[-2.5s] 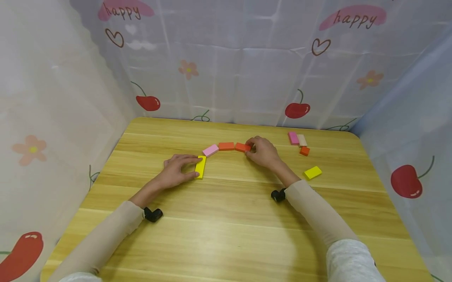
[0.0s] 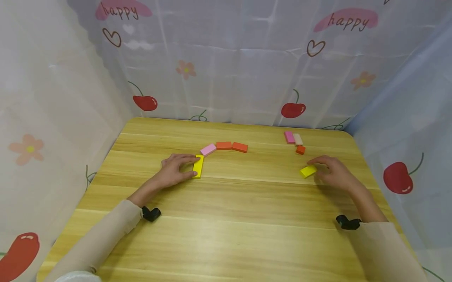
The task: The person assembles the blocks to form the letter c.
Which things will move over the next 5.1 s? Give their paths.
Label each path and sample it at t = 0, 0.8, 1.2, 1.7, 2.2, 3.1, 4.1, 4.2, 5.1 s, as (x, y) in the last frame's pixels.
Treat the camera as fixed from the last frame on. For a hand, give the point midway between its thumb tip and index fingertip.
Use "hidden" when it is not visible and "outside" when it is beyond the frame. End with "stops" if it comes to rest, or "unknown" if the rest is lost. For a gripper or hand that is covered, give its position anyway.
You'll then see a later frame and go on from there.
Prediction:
yellow rectangular block: (308, 171) (306, 171) (306, 172) (306, 172) (306, 173) (300, 173) (283, 174) (282, 174) (264, 178)
right hand: (314, 168) (311, 172) (312, 173) (311, 173) (309, 174) (304, 175) (288, 176) (286, 177) (269, 181)

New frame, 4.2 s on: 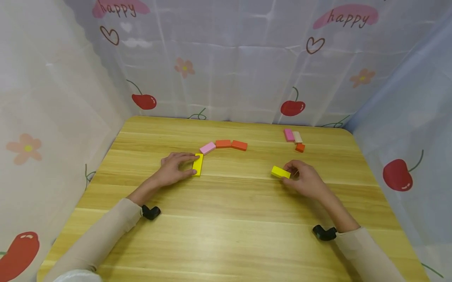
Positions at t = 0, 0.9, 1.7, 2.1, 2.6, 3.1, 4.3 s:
yellow rectangular block: (281, 172) (264, 176) (248, 178) (240, 179) (233, 179) (224, 179) (208, 182)
right hand: (285, 175) (268, 179) (252, 180) (245, 181) (237, 182) (229, 181) (213, 184)

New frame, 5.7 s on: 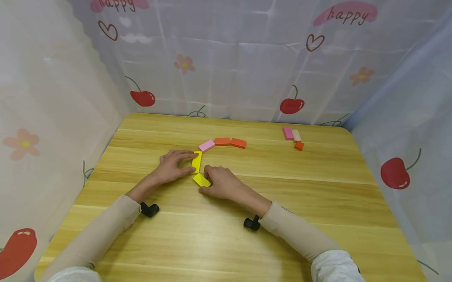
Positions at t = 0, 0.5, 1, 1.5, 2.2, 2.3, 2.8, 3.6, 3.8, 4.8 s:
right hand: (205, 185) (204, 186) (205, 185) (215, 181) (251, 166) (257, 164) (278, 151) (291, 138) (291, 136) (286, 136)

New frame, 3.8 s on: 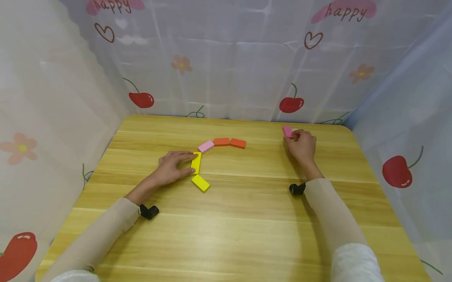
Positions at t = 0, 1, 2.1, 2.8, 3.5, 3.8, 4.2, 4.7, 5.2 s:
bright pink rectangular block: (287, 132) (285, 132) (284, 131) (286, 130) (285, 131) (282, 134) (279, 139) (278, 143) (272, 148)
right hand: (291, 136) (286, 135) (289, 135) (289, 133) (288, 134) (286, 138) (285, 143) (284, 147) (278, 153)

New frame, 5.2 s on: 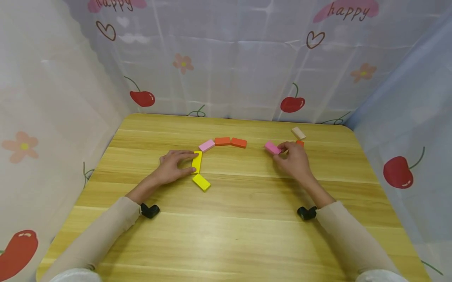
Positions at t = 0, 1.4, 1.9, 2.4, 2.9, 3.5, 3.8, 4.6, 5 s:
bright pink rectangular block: (273, 148) (254, 164) (246, 172) (240, 183) (232, 189) (226, 193) (223, 193) (219, 193) (218, 192)
right hand: (279, 152) (261, 168) (253, 176) (247, 185) (240, 191) (233, 196) (231, 196) (225, 197) (224, 196)

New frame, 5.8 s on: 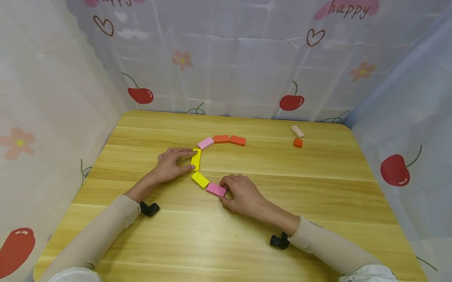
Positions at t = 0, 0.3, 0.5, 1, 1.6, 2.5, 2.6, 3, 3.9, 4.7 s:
right hand: (222, 193) (222, 193) (222, 193) (222, 194) (224, 194) (246, 178) (251, 174) (266, 164) (293, 147) (303, 135)

